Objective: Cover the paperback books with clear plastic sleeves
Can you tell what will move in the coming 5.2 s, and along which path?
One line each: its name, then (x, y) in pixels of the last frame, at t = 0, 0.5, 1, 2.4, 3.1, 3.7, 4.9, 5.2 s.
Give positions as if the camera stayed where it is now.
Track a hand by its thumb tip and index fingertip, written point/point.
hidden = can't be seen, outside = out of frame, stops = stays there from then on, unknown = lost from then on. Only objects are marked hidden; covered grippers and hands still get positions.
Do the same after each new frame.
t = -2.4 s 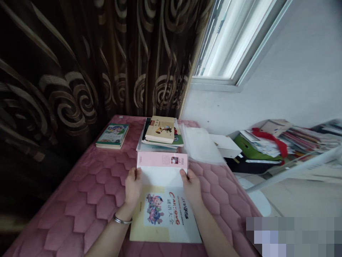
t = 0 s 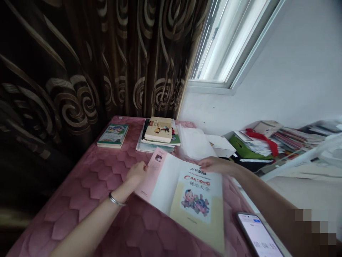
pink paperback riddle book: (183, 194) (166, 189) (165, 188) (164, 191) stops
clear plastic book sleeve: (183, 194) (167, 190) (166, 188) (165, 191) stops
left hand: (145, 166)/(146, 171) (131, 181)/(129, 186) (132, 183)/(130, 185) (144, 228)/(138, 209) (143, 225)/(139, 211) (143, 225)/(136, 207) (138, 199)/(140, 195) (139, 199)/(140, 191)
right hand: (200, 172)/(200, 170) (176, 164)/(174, 163) (152, 200)/(150, 183) (130, 202)/(126, 187) (128, 222)/(126, 200) (132, 177)/(133, 165) (132, 170)/(135, 164) (143, 179)/(141, 170)

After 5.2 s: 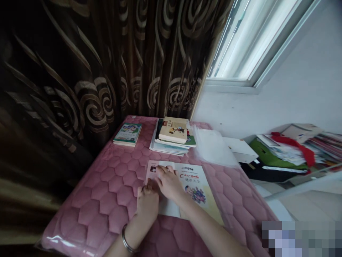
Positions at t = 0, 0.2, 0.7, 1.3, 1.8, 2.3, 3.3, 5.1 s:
pink paperback riddle book: (180, 191) (180, 191) (180, 191) (180, 191) (180, 191) (180, 191) (171, 187) (183, 189)
clear plastic book sleeve: (181, 191) (181, 191) (181, 191) (181, 191) (181, 191) (181, 191) (174, 188) (186, 190)
left hand: (154, 196)/(155, 188) (147, 193)/(150, 188) (142, 205)/(149, 185) (142, 204)/(148, 186) (143, 205)/(147, 195) (138, 205)/(143, 203) (138, 188)/(138, 187) (165, 172)/(164, 161)
right hand: (158, 177)/(155, 168) (156, 196)/(154, 190) (138, 209)/(147, 184) (141, 211)/(145, 179) (150, 197)/(153, 181) (146, 161)/(153, 161) (201, 192)/(200, 185) unknown

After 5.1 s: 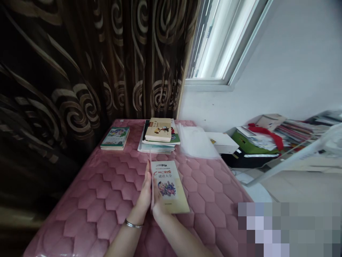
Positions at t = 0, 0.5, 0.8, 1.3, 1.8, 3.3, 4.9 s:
left hand: (150, 172)/(150, 162) (165, 172)/(160, 162) (173, 180)/(166, 167) (173, 184)/(167, 171) (173, 180)/(168, 170) (172, 199)/(173, 184) (176, 203)/(174, 183)

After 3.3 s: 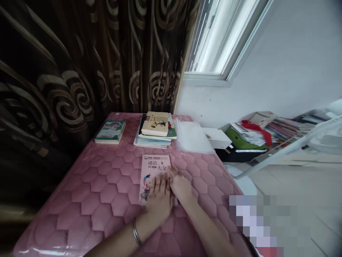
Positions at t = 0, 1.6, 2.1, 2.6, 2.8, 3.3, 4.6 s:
left hand: (166, 191)/(167, 177) (170, 195)/(169, 176) (169, 185)/(164, 166) (139, 173)/(138, 172) (138, 180)/(138, 175) (148, 183)/(154, 171) (138, 193)/(130, 175)
right hand: (172, 176)/(170, 168) (168, 173)/(169, 178) (167, 164)/(166, 167) (158, 188)/(155, 187) (157, 195)/(155, 194) (160, 197)/(156, 196) (177, 172)/(172, 174)

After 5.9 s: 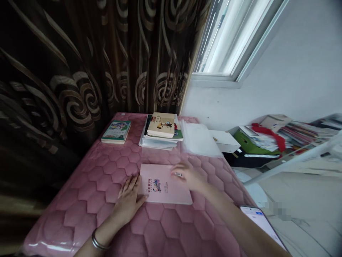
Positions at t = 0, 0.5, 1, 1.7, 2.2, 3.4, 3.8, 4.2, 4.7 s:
clear plastic book sleeve: (160, 157) (160, 157) (160, 157) (160, 157) (160, 157) (161, 151) (161, 150) (161, 148) (162, 155)
left hand: (144, 194)/(140, 177) (144, 194)/(140, 177) (143, 199)/(150, 190) (142, 198)/(149, 192) (141, 181)/(143, 180) (144, 149)/(141, 148) unknown
right hand: (173, 174)/(170, 175) (185, 201)/(177, 194) (185, 203)/(176, 193) (185, 203)/(176, 193) (185, 190)/(179, 189) (182, 160)/(182, 164) (182, 160)/(185, 154) (165, 165)/(156, 155) (152, 175)/(153, 161)

